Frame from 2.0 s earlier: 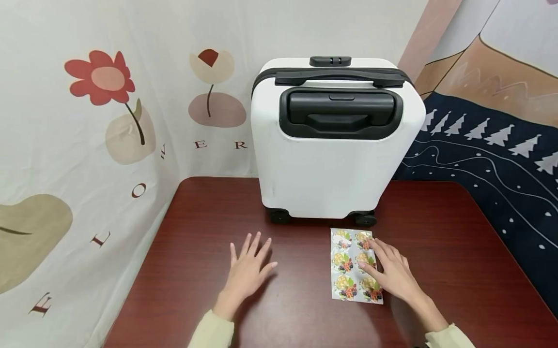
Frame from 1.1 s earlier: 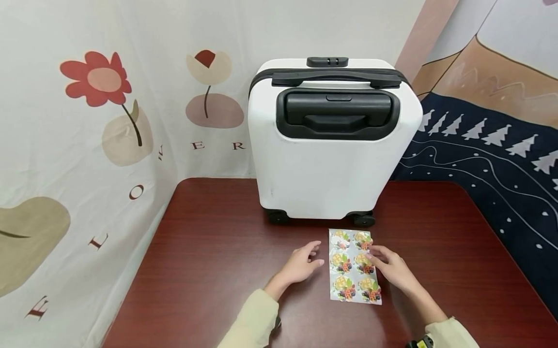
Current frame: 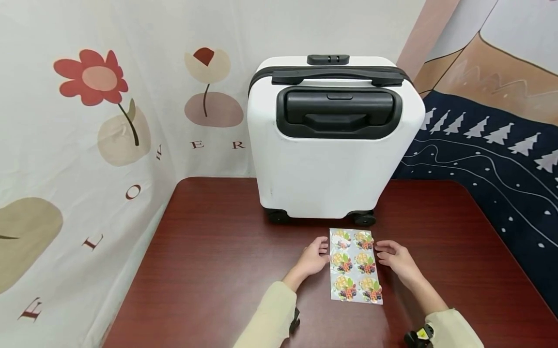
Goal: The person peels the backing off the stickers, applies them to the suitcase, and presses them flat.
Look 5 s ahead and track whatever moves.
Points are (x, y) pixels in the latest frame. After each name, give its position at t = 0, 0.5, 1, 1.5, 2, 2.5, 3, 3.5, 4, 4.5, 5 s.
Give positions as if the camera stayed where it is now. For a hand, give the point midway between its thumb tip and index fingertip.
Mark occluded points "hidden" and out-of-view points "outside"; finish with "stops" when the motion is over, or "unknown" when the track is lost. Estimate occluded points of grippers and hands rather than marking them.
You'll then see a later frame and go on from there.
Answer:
sheet of fruit stickers: (355, 266) (354, 267) (352, 267) (352, 268) (351, 271) (347, 271) (345, 267) (344, 263) stops
colorful fruit sticker: (342, 240) (340, 239) (340, 240) (339, 241) (338, 244) (337, 243) (333, 239) stops
left hand: (322, 248) (323, 250) (322, 250) (322, 251) (320, 252) (317, 251) (314, 244) stops

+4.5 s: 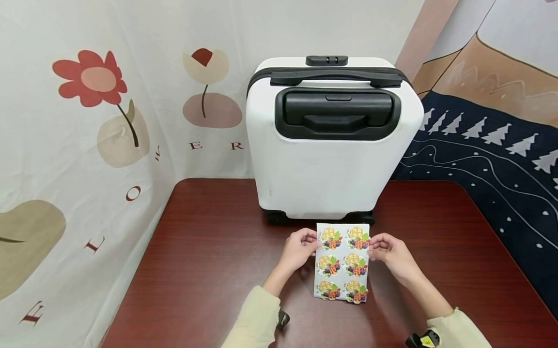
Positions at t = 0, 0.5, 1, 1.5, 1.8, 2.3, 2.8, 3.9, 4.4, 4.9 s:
colorful fruit sticker: (330, 238) (330, 239) (332, 240) (334, 242) (335, 243) (334, 245) (335, 246) (340, 244) (338, 245) (333, 242)
right hand: (362, 249) (364, 246) (353, 238) (340, 238) (336, 239) (336, 242) (337, 243) (340, 245) (340, 243) (335, 239)

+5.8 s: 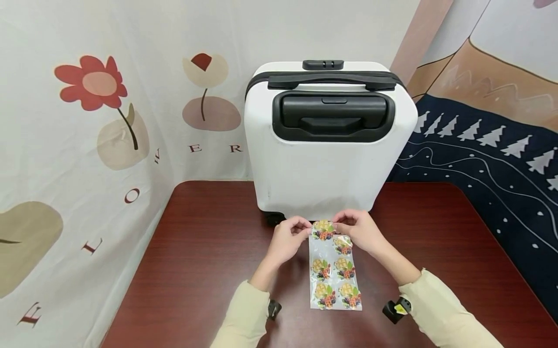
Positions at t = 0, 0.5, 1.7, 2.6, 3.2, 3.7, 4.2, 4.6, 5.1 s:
colorful fruit sticker: (323, 229) (309, 212) (288, 173) (284, 160) (284, 160) stops
left hand: (304, 229) (289, 211) (267, 172) (263, 160) (263, 158) stops
right hand: (324, 226) (311, 208) (291, 170) (289, 160) stops

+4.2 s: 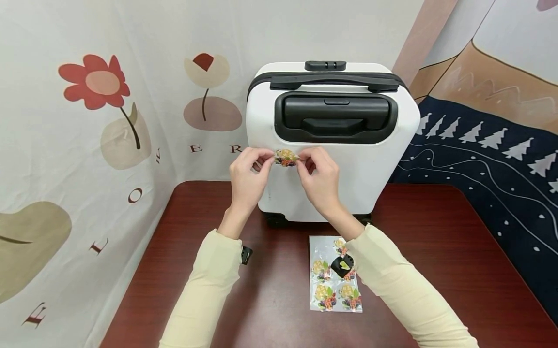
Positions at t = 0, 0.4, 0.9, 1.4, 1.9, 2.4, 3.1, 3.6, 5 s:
right hand: (291, 158) (291, 159) (291, 158) (291, 157) (292, 157) (285, 161) (278, 162) (279, 167) (281, 161)

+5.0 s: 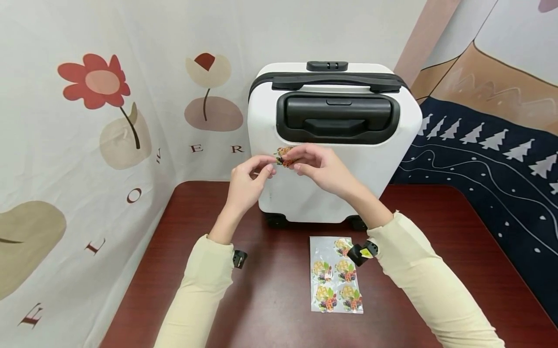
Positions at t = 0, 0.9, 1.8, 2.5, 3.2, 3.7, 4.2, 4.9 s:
left hand: (266, 164) (269, 167) (269, 167) (269, 167) (269, 168) (269, 174) (271, 193) (280, 233)
right hand: (282, 162) (286, 163) (291, 168) (290, 158) (296, 167) (298, 171) (307, 186) (327, 232)

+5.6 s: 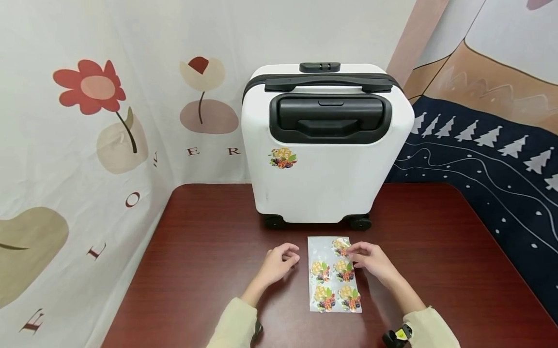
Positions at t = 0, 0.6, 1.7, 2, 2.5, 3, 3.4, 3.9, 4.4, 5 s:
right hand: (340, 254) (349, 255) (347, 254) (348, 253) (348, 254) (347, 252) (347, 253) (347, 254) (350, 246) (347, 240)

